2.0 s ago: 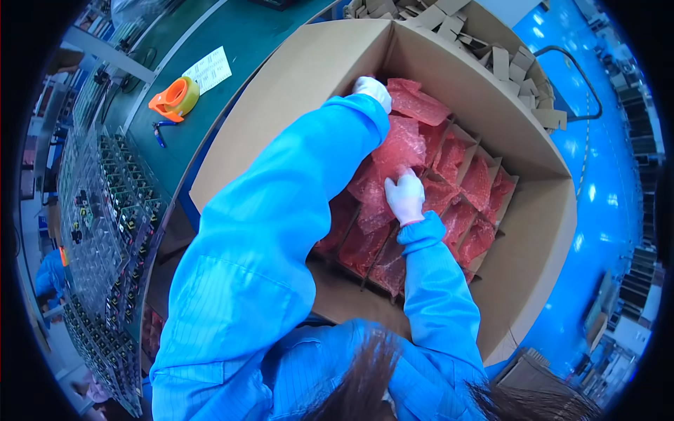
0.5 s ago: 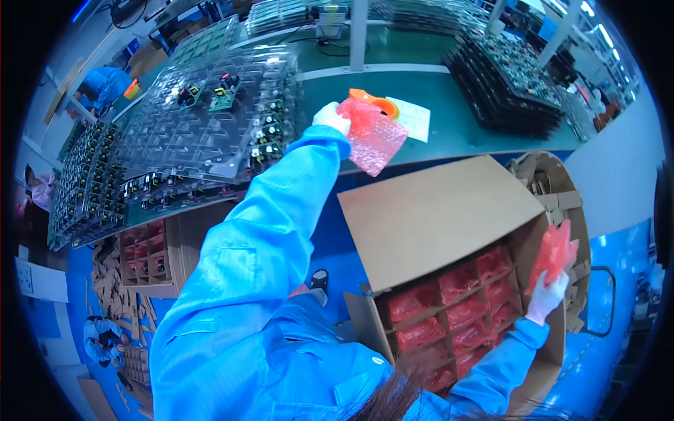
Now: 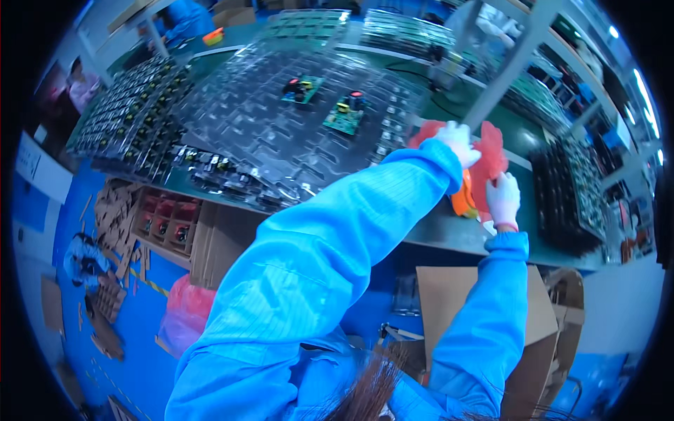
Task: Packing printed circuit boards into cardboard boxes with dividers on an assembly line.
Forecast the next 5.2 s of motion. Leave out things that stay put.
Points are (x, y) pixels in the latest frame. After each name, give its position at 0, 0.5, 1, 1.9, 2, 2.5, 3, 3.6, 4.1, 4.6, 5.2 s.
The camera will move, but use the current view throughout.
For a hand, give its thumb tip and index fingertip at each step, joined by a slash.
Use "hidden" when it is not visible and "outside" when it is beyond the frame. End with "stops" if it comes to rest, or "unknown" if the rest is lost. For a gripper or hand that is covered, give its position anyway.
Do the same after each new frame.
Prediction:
pink bubble wrap bunch: (488, 165) (435, 170) (474, 175) stops
green circuit board: (301, 89) (301, 89) (217, 97) (96, 135) (95, 149) (112, 147) (118, 138) (116, 149) (117, 143) hidden hidden
green circuit board: (345, 113) (345, 113) (354, 118) (323, 93) (305, 76) (204, 56) (173, 41) (178, 56) (179, 58) hidden hidden
left hand: (471, 153)/(461, 134) (269, 91)/(268, 90) (323, 92)/(324, 88) (91, 150)/(94, 145) (91, 162)/(93, 158) (115, 151)/(113, 151) (119, 149)/(114, 147) (119, 164)/(111, 159) (122, 156)/(112, 151) (169, 140)/(159, 126) (174, 116)/(179, 115)
right hand: (491, 184)/(496, 177) (427, 113)/(428, 108) (376, 110)/(367, 101) (352, 91)/(349, 83) (335, 79)/(334, 73) (226, 53)/(228, 53) (187, 35)/(187, 34) (187, 46)/(191, 50) (223, 40)/(228, 41) (365, 152)/(377, 133) (401, 180)/(406, 181)

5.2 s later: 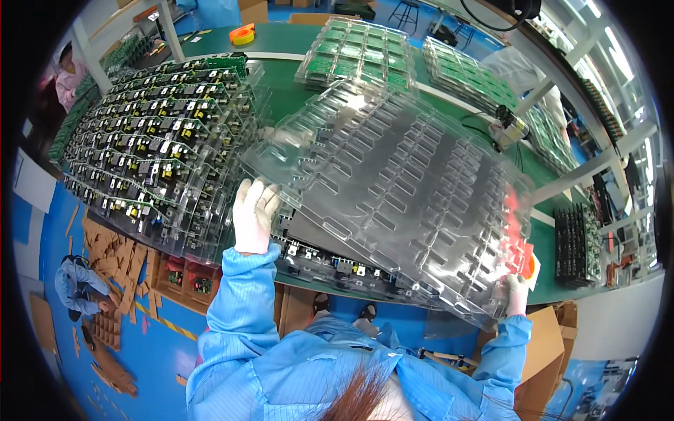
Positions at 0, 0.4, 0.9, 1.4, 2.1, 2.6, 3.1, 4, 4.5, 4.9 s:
clear plastic tray: (395, 189) (412, 195) (409, 228) (284, 351) (222, 368) (226, 290) (225, 280) (235, 304) stops
black foam sheet: (390, 200) (390, 200) (390, 200) (390, 200) (390, 200) (390, 200) (408, 191) (439, 187) (575, 277) (575, 296)
left hand: (257, 186)/(254, 176) (276, 204)/(280, 185) (362, 403)/(329, 374) outside outside/(216, 413) (202, 328)/(201, 322) (187, 319)/(192, 317) (350, 310)/(353, 293) (343, 311)/(346, 296) (343, 312)/(345, 297)
right hand: (510, 278)/(508, 275) (538, 280)/(539, 265) (514, 242)/(511, 220) (467, 324)/(468, 306) (304, 353)/(308, 339) (385, 365)/(388, 356) (488, 302)/(491, 295) (522, 259)/(512, 254) (580, 357)/(580, 349) (598, 376)/(599, 367)

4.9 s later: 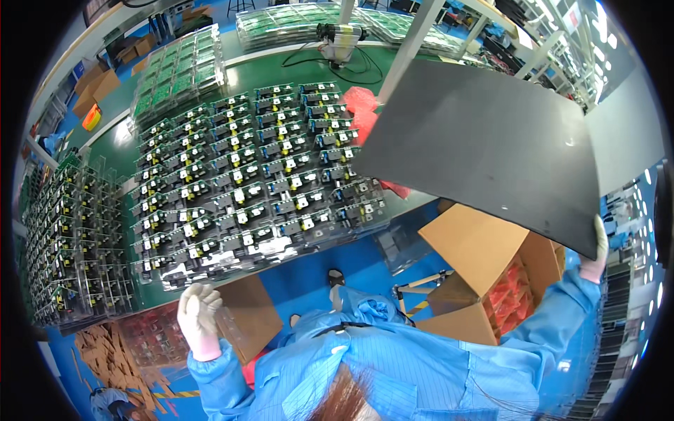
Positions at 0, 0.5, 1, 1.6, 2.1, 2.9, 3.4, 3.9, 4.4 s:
black foam sheet: (490, 147) (523, 111) (449, 87) (439, 101) stops
green circuit board: (305, 224) (305, 224) (305, 224) (307, 223) (309, 222) (469, 251) (488, 292) (458, 294) hidden
green circuit board: (358, 213) (358, 213) (358, 213) (358, 213) (351, 213) (515, 290) (490, 315) (470, 312) hidden
left hand: (191, 298)/(195, 284) (232, 237)/(233, 224) (299, 220)/(293, 209) (317, 245)/(317, 237) (297, 243)/(297, 239) (441, 277)/(466, 266) (481, 293)/(487, 293) (457, 301)/(453, 299) (490, 307)/(490, 306)
right hand: (597, 222)/(591, 213) (510, 184)/(509, 186) (458, 161)/(458, 159) (431, 185)/(428, 183) (347, 226)/(351, 223) (497, 314)/(509, 297) (487, 324)/(483, 319) (456, 323)/(458, 320) (495, 301)/(497, 300)

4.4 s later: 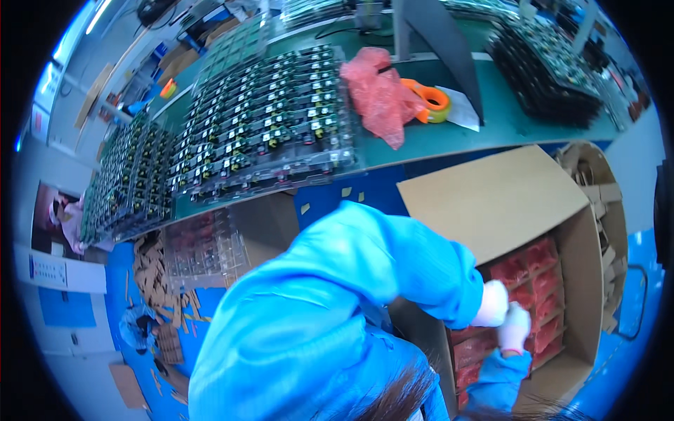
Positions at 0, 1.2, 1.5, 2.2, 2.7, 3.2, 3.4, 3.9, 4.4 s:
green circuit board: hidden (283, 136) (445, 187) (514, 314) (477, 339) (472, 348) stops
green circuit board: hidden (319, 136) (534, 312) (482, 367) (468, 361) (466, 365) (464, 368) hidden hidden
green circuit board: (278, 131) (278, 131) (278, 131) (278, 131) (278, 131) (278, 131) (278, 131) (278, 132) (278, 117)
left hand: (483, 315)/(484, 313) (273, 163)/(272, 159) (398, 205)/(425, 199) (505, 310)/(513, 309) (465, 349)/(466, 346) (486, 361)/(489, 357) (459, 264)/(463, 256) (279, 151)/(280, 145) (276, 142)/(272, 138)
right hand: (500, 311)/(505, 312) (318, 159)/(336, 156) (507, 339)/(532, 330) (480, 383)/(486, 375) (459, 373)/(468, 368) (496, 354)/(500, 354) (505, 258)/(505, 249) (315, 135)/(332, 134) (313, 127)/(327, 124)

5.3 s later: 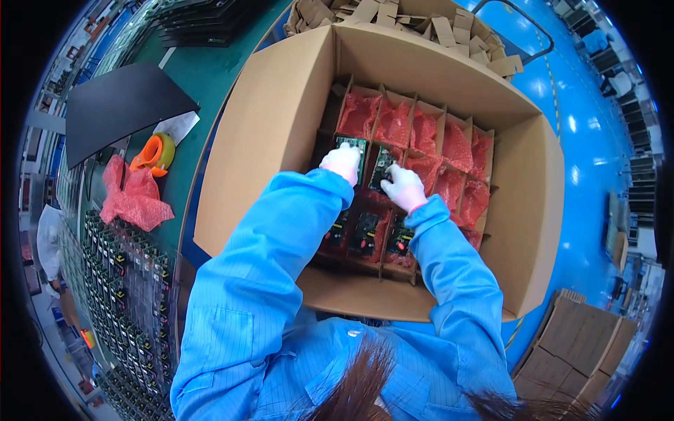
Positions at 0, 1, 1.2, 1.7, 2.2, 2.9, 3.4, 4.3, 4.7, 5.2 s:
green circuit board: (351, 156) hidden hidden hidden hidden (349, 169) stops
green circuit board: (117, 297) (117, 297) (117, 297) (125, 283) (93, 274) (433, 181) (412, 174) hidden hidden hidden
green circuit board: (116, 261) (116, 261) (116, 261) (119, 254) (111, 218) (466, 194) (443, 183) hidden hidden hidden
green circuit board: (108, 254) (108, 254) (108, 254) (108, 254) (108, 254) (108, 254) (108, 254) (108, 254) (116, 242) (97, 257)
left hand: (345, 167)/(349, 158) (158, 271)/(158, 269) (141, 299)/(141, 299) (141, 284)/(134, 280) (117, 287)/(113, 282) (413, 185)/(419, 176) (417, 187)/(410, 188) (139, 279)/(137, 276) (132, 278)/(128, 277) (122, 281)/(121, 281)
right hand: (388, 183)/(390, 174) (148, 201)/(151, 191) (129, 263)/(133, 249) (129, 256)/(134, 246) (154, 228)/(151, 188) (470, 212)/(467, 197) (437, 205)/(439, 202) (122, 249)/(123, 239) (125, 251)/(130, 236) (111, 253)/(114, 235)

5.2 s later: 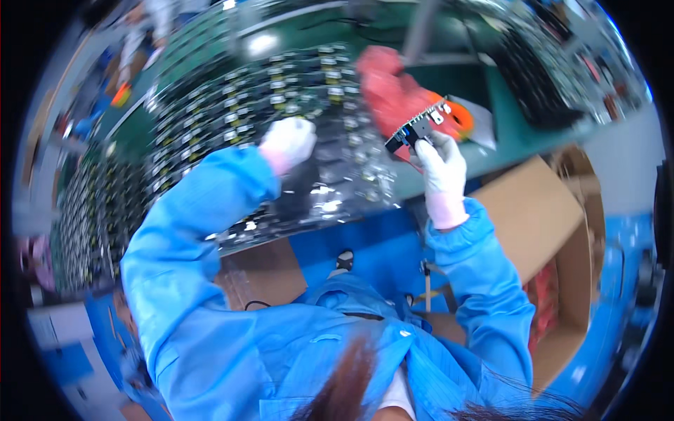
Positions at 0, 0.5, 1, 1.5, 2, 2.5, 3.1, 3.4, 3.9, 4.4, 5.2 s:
green circuit board: (298, 109) (571, 290) (530, 344) (523, 335) (518, 332) hidden hidden hidden hidden (508, 340) (508, 340)
green circuit board: (417, 126) (561, 355) (496, 362) (495, 363) (495, 363) (495, 363) (495, 363) (495, 363) (495, 363) (495, 363) hidden
green circuit board: hidden hidden hidden hidden hidden hidden (279, 100) (278, 100) (375, 90) (565, 263) (534, 240)
green circuit board: hidden hidden hidden hidden hidden hidden (333, 91) (331, 89) (452, 113) (562, 307) (537, 261)
left hand: (307, 139)/(302, 136) (553, 288)/(565, 285) (527, 341)/(529, 337) (514, 343)/(513, 342) (513, 342)/(513, 339) (532, 246)/(539, 237) (282, 121)/(278, 122) (291, 116)/(285, 114) (350, 118)/(353, 110) (549, 260)/(555, 258) (522, 243)/(520, 241)
right hand: (424, 146)/(428, 135) (551, 367)/(556, 359) (493, 371)/(493, 366) (506, 363)/(506, 363) (514, 391)/(520, 387) (538, 316)/(541, 307) (324, 104)/(335, 103) (324, 98)/(337, 99) (456, 130)/(460, 120) (553, 315)/(558, 308) (523, 267)/(523, 266)

